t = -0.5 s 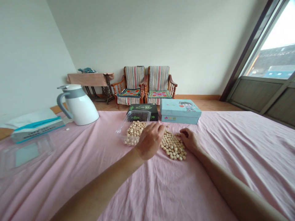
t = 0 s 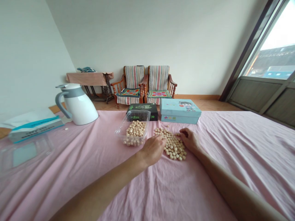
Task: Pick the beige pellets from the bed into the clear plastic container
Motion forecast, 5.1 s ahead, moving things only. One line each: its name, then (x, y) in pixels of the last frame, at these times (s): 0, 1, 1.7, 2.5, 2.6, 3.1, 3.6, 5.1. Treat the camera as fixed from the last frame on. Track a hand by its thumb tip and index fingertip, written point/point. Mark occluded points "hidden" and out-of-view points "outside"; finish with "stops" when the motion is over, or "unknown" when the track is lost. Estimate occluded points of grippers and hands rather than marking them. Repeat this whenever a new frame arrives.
left hand: (162, 144)/(164, 147) (161, 139)/(163, 141) (161, 142)/(165, 144) (160, 143)/(164, 144) (160, 143)/(165, 144) (154, 124)/(157, 123) (160, 143)/(164, 145) (164, 151)/(169, 153)

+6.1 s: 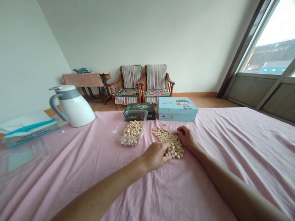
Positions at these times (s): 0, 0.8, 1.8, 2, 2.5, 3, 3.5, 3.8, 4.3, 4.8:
left hand: (170, 158)/(168, 155) (165, 141)/(170, 142) (160, 131)/(164, 127) (170, 149)/(178, 146) (161, 134)/(165, 133) (166, 144)/(166, 146) (165, 147)/(168, 148) (147, 120)/(148, 119) (161, 146)/(164, 147) (156, 129)/(158, 130)

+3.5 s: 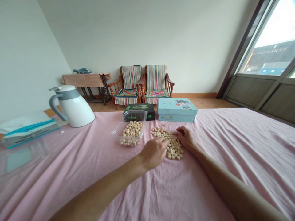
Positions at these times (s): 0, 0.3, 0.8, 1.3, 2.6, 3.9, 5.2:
left hand: (165, 148)/(167, 148) (146, 120)/(147, 119) (161, 146)/(164, 147) (156, 129)/(157, 130) (165, 163)/(165, 165) (125, 144)/(127, 135) (123, 147)/(127, 140)
right hand: (178, 132)/(177, 131) (178, 132)/(177, 131) (179, 132)/(177, 131) (179, 132)/(177, 131) (178, 128)/(173, 128) (170, 149)/(167, 151) (156, 138)/(154, 138)

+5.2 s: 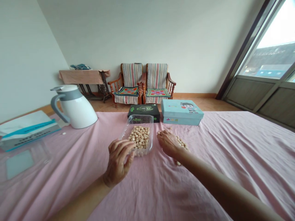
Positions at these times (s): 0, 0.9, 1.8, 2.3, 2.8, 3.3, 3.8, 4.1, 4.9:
right hand: (163, 142)/(160, 142) (161, 134)/(159, 135) (159, 130)/(158, 132) (154, 119)/(150, 117) (159, 132)/(159, 133) (150, 123)/(147, 122) (164, 134)/(161, 136) (161, 126)/(157, 124) (163, 133)/(160, 133)

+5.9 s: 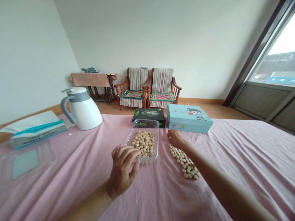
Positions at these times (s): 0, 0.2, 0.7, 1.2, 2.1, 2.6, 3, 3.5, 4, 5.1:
right hand: (171, 138)/(168, 138) (172, 135)/(168, 134) (167, 125)/(163, 124) (179, 134)/(175, 135) (174, 140)/(170, 139) (163, 128)/(159, 126) (178, 137)/(173, 136) (165, 129)/(163, 129) (175, 137)/(171, 137) (174, 142)/(170, 142)

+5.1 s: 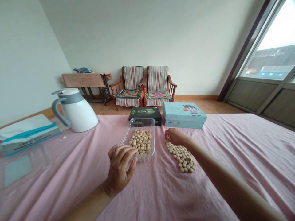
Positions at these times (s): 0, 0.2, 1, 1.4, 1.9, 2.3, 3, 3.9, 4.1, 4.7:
right hand: (170, 138)/(166, 139) (169, 134)/(165, 134) (166, 142)/(165, 140) (161, 129)/(158, 128) (171, 139)/(166, 140) (162, 129)/(159, 129) (173, 139)/(171, 140) (175, 135)/(172, 134) (175, 136)/(173, 135) (166, 132)/(161, 132)

